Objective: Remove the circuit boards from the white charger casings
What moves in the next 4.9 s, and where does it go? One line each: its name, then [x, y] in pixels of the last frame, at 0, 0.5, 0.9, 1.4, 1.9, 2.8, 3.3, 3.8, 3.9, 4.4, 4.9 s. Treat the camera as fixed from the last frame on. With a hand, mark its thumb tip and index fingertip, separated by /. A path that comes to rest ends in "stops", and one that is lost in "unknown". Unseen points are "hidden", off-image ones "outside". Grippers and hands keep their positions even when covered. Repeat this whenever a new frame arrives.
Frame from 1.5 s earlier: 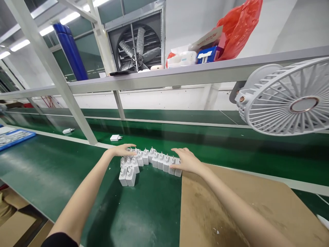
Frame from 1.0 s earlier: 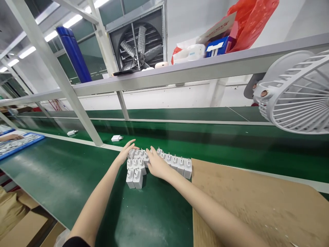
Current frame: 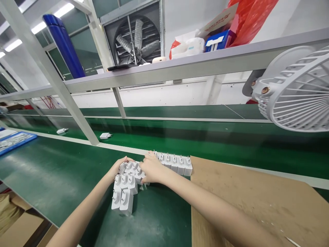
row of six white charger casings: [174, 163] [171, 163] [160, 161] [160, 161] [162, 161] [163, 161] hidden hidden hidden hidden hidden
row of five white charger casings: [132, 169] [137, 177] [137, 177] [154, 176] [160, 176] [160, 177] hidden hidden hidden hidden hidden
cluster of white charger casings: [124, 192] [124, 201] [124, 201] [124, 201] [124, 201] [140, 206] hidden hidden hidden hidden hidden
left hand: [129, 156]/[134, 160] [144, 154]/[145, 152] [132, 151]/[132, 151] [143, 160]/[143, 165] [143, 178]/[148, 152] [132, 201]/[134, 186] outside unknown
right hand: [138, 176]/[141, 169] [188, 169]/[189, 160] [171, 175]/[172, 168] [162, 185]/[164, 171] [169, 176]/[173, 159] [148, 238]/[151, 189] outside/[197, 216] unknown

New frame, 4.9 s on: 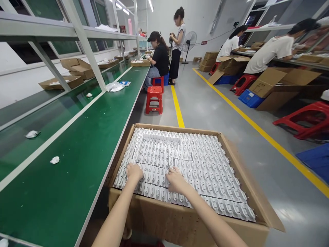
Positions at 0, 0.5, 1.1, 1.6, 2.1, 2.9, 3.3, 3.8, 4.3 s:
handful of white charger casings: hidden [155, 177] [152, 175] [152, 179] [154, 171] [153, 172] [152, 168] [138, 171] hidden
left hand: [141, 168]/[138, 165] [141, 169]/[138, 166] [138, 163]/[134, 161] [143, 166]/[141, 162] [148, 168]/[147, 163] [148, 170]/[147, 166] [148, 169]/[147, 164] [131, 189]/[125, 174] unknown
right hand: [165, 184]/[165, 178] [165, 183]/[164, 178] [169, 180]/[166, 172] [162, 175]/[161, 168] [162, 161]/[161, 155] [159, 173]/[158, 168] [155, 172]/[154, 166] [145, 176]/[142, 167] unknown

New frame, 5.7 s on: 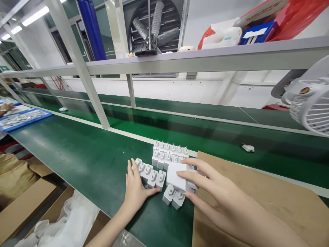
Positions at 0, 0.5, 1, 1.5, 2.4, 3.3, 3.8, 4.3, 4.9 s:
handful of white charger casings: [149, 174] [150, 165] stops
white charger casing: [178, 176] [167, 182] [158, 188] [158, 188] hidden [266, 243] [261, 241] outside outside
green circuit board with white paste: [248, 148] [248, 148] [239, 145] [230, 151] hidden outside outside outside outside
left hand: [158, 185]/[132, 158] [142, 177]/[129, 156] unknown
right hand: [189, 189]/[177, 177] [161, 207]/[156, 200] [229, 143]/[232, 138] [223, 154]/[224, 152] [253, 222]/[249, 215] outside outside outside outside

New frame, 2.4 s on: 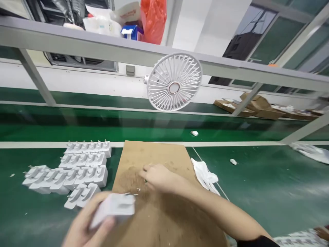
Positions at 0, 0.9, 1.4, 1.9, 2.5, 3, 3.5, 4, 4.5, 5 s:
white charger casing: hidden [143, 194] [143, 193] [143, 198] [143, 198] [143, 198] [143, 198] [144, 201] [148, 216] [148, 194]
green circuit board with white paste: hidden [174, 206] [169, 206] [153, 205] [153, 206] [153, 203] [152, 203] [151, 208] [150, 222] [148, 196]
right hand: [145, 182]/[144, 178] [182, 204]/[176, 193] [177, 212]/[177, 195] [157, 216]/[158, 201] [160, 218]/[157, 202] [157, 214]/[156, 198] [158, 213]/[156, 197] [157, 216]/[153, 205] [153, 223]/[153, 191] [155, 198]/[143, 191]

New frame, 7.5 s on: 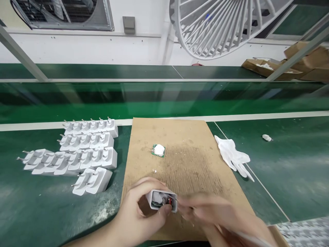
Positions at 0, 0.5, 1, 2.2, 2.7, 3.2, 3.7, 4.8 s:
white charger casing: [162, 200] [160, 198] [149, 187] [152, 105] stops
white charger casing: [84, 182] [84, 182] [84, 182] hidden [154, 167] [149, 175] stops
green circuit board with white paste: [163, 201] [163, 201] [154, 188] hidden hidden hidden hidden hidden
green circuit board with white paste: [158, 150] [158, 150] [158, 150] [158, 149] [161, 155] [166, 162] [174, 186] [165, 182]
thin black and silver hand tool: hidden [202, 220] [222, 176] hidden [170, 150] [173, 156] [213, 198] [195, 202]
left hand: [168, 203]/[169, 194] [169, 205]/[170, 194] [160, 189]/[155, 174] unknown

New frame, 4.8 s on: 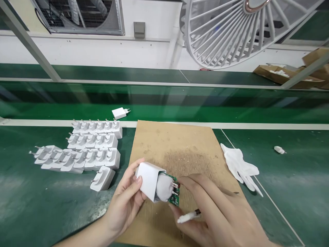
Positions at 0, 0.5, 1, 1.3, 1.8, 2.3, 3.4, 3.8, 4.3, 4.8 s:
white charger casing: [151, 181] [150, 179] [153, 184] [154, 192] [153, 193] [152, 195] [155, 199] [152, 195] [150, 194] [148, 188]
green circuit board with white paste: [167, 189] [166, 186] [159, 189] [155, 196] [153, 197] [150, 197] [156, 204] [153, 198] [149, 196] [147, 190]
thin black and silver hand tool: [196, 213] [192, 212] [203, 231] [186, 206] [176, 203] hidden hidden [200, 216] [189, 223] [166, 197]
left hand: [142, 174]/[143, 159] [141, 171]/[143, 158] [144, 172]/[148, 160] [148, 176]/[157, 168] [157, 204]/[158, 177] [159, 202]/[157, 183] [163, 211]/[158, 188] [160, 202]/[156, 184] [161, 203]/[156, 185] [154, 192]/[151, 171]
right hand: [184, 194]/[179, 181] [186, 195]/[178, 181] [181, 210]/[170, 185] [170, 198]/[159, 175] [166, 196]/[152, 179] unknown

